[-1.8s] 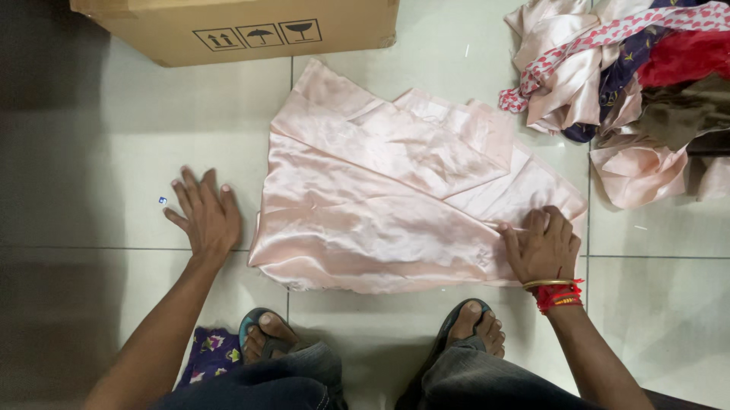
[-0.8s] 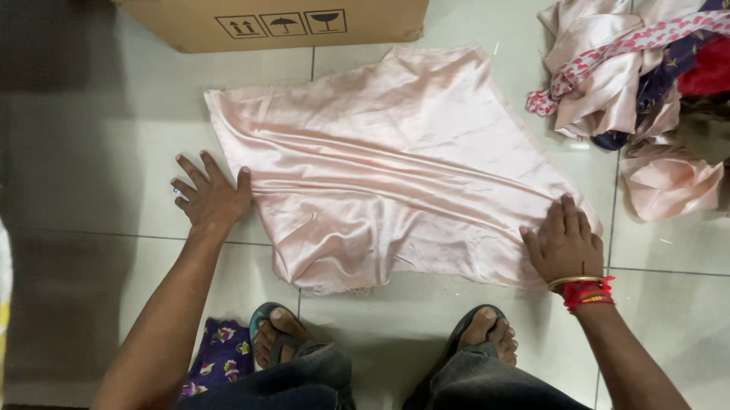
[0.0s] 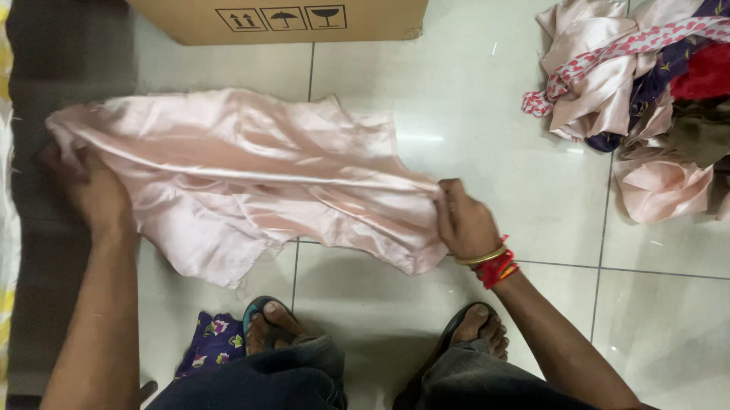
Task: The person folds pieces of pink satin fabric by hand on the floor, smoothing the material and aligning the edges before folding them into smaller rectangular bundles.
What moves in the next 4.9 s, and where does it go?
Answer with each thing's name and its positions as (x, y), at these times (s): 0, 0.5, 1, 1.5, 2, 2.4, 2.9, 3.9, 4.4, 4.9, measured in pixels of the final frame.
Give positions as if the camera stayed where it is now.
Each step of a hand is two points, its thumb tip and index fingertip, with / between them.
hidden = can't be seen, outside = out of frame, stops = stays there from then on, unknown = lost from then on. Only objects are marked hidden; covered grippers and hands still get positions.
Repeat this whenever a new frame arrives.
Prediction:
pink satin fabric piece: (257, 177) (463, 181) (375, 174) (363, 180) (356, 181) (325, 212) (315, 213) (359, 183) (414, 115) (442, 162)
left hand: (93, 146)/(89, 136) (302, 205)/(295, 167) (201, 198)/(187, 167) (296, 241)/(302, 229) (322, 232)/(332, 241) (284, 256)/(308, 248) (322, 249)/(339, 248) (241, 171)/(248, 182) (50, 37)/(100, 79) (286, 191)/(299, 197)
right hand: (450, 198)/(456, 190) (668, 258)/(685, 253) (579, 231)/(593, 222) (512, 184)/(516, 158) (412, 177)/(396, 146) (397, 245)/(393, 236) (350, 280)/(342, 265) (628, 116)/(598, 98) unknown

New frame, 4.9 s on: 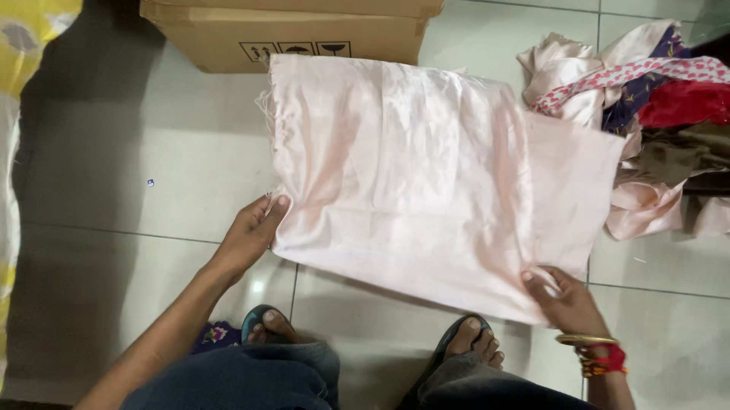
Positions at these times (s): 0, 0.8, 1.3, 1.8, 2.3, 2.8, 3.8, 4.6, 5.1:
pink satin fabric piece: (428, 182) (385, 193) (454, 153) outside (398, 170) (377, 202) (350, 158) (354, 158) (358, 166)
left hand: (286, 199)/(297, 208) (276, 242)/(273, 247) (222, 69)/(227, 67) outside (211, 272)/(212, 274) (234, 306)/(240, 304) (196, 106)/(197, 108) (334, 189)/(322, 155) (337, 204)/(328, 171)
right hand: (529, 273)/(532, 271) (489, 287)/(497, 298) (713, 198)/(700, 192) outside (644, 330)/(626, 320) (540, 357)/(531, 353) (541, 139)/(534, 146) (464, 206)/(469, 195) (490, 190)/(485, 190)

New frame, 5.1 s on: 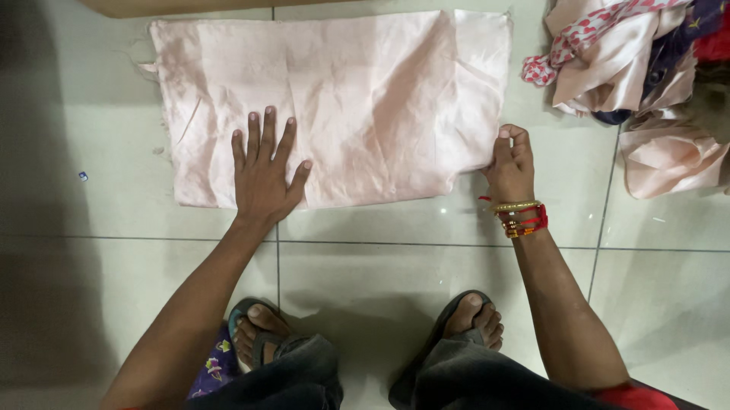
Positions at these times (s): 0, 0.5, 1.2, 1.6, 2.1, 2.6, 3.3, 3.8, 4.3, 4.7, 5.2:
pink satin fabric piece: (331, 108) (323, 113) (330, 116) (336, 121) (327, 126) (374, 136) (310, 153) (305, 152) (308, 150) (310, 152) (303, 152)
left hand: (308, 162)/(292, 119) (306, 164)/(290, 120) (335, 175)/(321, 129) (330, 178)/(314, 134) (360, 190)/(347, 146) (368, 192)/(365, 153) (250, 162)/(270, 148) (274, 162)/(216, 129) (314, 112)/(298, 81) (317, 116)/(308, 79) (298, 95)/(294, 83)
right hand: (500, 132)/(495, 131) (471, 165)/(511, 135) (410, 211)/(423, 161) (472, 212)/(457, 167) (435, 190)/(475, 173) (505, 157)/(505, 140) (312, 256)/(294, 207) (382, 184)/(401, 145) (384, 197)/(407, 154) (388, 196)/(401, 160) (387, 196)/(401, 160)

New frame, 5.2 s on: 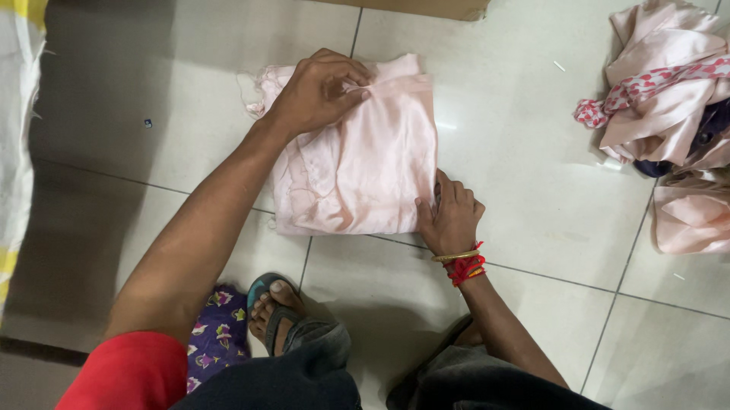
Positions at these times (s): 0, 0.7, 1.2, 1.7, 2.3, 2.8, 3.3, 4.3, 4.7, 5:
pink satin fabric piece: (354, 148) (353, 150) (355, 149) (356, 148) (351, 147) (351, 146) (355, 143) (351, 142) (337, 142) (336, 143)
left hand: (365, 95)/(363, 85) (341, 113)/(337, 85) (335, 97)/(328, 97) (313, 104)/(294, 78) (292, 95)/(292, 88) (274, 107)/(279, 98) (353, 154)/(362, 131) (361, 180)/(365, 146) (383, 169)/(390, 139) (384, 171)/(386, 137)
right hand: (419, 204)/(438, 173) (418, 203)/(437, 173) (420, 199)/(429, 169) (387, 216)/(393, 185) (357, 233)/(346, 222) (371, 215)/(375, 177) (359, 222)/(372, 176) (413, 178)/(429, 164) (387, 183)/(390, 162) (399, 188)/(386, 162)

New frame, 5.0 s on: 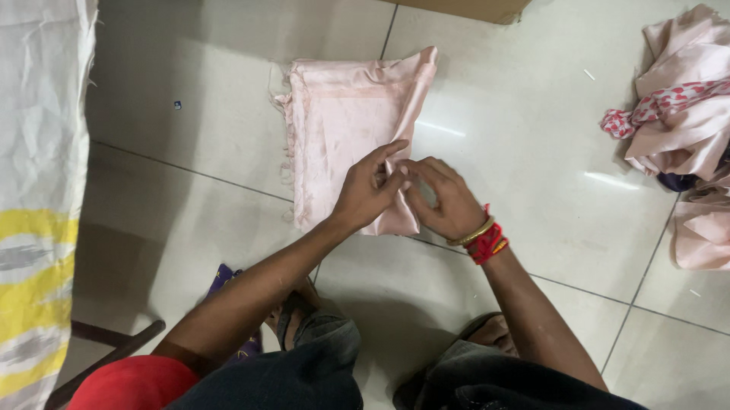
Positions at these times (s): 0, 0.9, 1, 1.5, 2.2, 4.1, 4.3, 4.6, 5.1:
pink satin fabric piece: (356, 142) (394, 172) (394, 173) (439, 116) hidden hidden hidden hidden hidden
left hand: (402, 173)/(406, 140) (358, 236)/(364, 221) (350, 230)/(357, 216) (271, 72)/(274, 42) unknown
right hand: (416, 191)/(405, 164) (493, 211)/(468, 196) (496, 209)/(473, 194) (605, 131)/(599, 106) unknown

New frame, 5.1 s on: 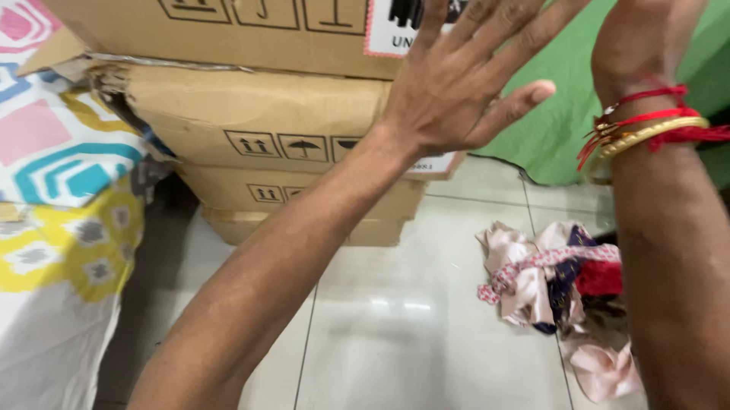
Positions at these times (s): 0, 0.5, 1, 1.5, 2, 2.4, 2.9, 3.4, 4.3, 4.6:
pink satin fabric piece: (516, 277) (516, 277) (516, 277) (516, 277) (523, 265) (511, 261) (488, 277) (467, 341) (420, 361) (393, 342)
white and pink patterned fabric strip: (542, 260) (542, 260) (542, 260) (516, 291) (503, 318) stops
left hand: (557, 83)/outside (525, 187)/(529, 139) (455, 213)/(456, 186) (448, 240)/(443, 219) (458, 261)/(450, 238) (461, 261)/(456, 232) (460, 237)/(461, 233) (436, 267)/(441, 244) (255, 276)/(257, 269) (189, 296)/(186, 283)
right hand: outside (585, 183)/(593, 177) (534, 267)/(539, 234) (559, 293)/(561, 282) (519, 277)/(526, 249) (507, 278)/(501, 271) (511, 237)/(509, 211) (486, 269)/(477, 255) (566, 332)/(558, 320) (567, 351)/(566, 334)

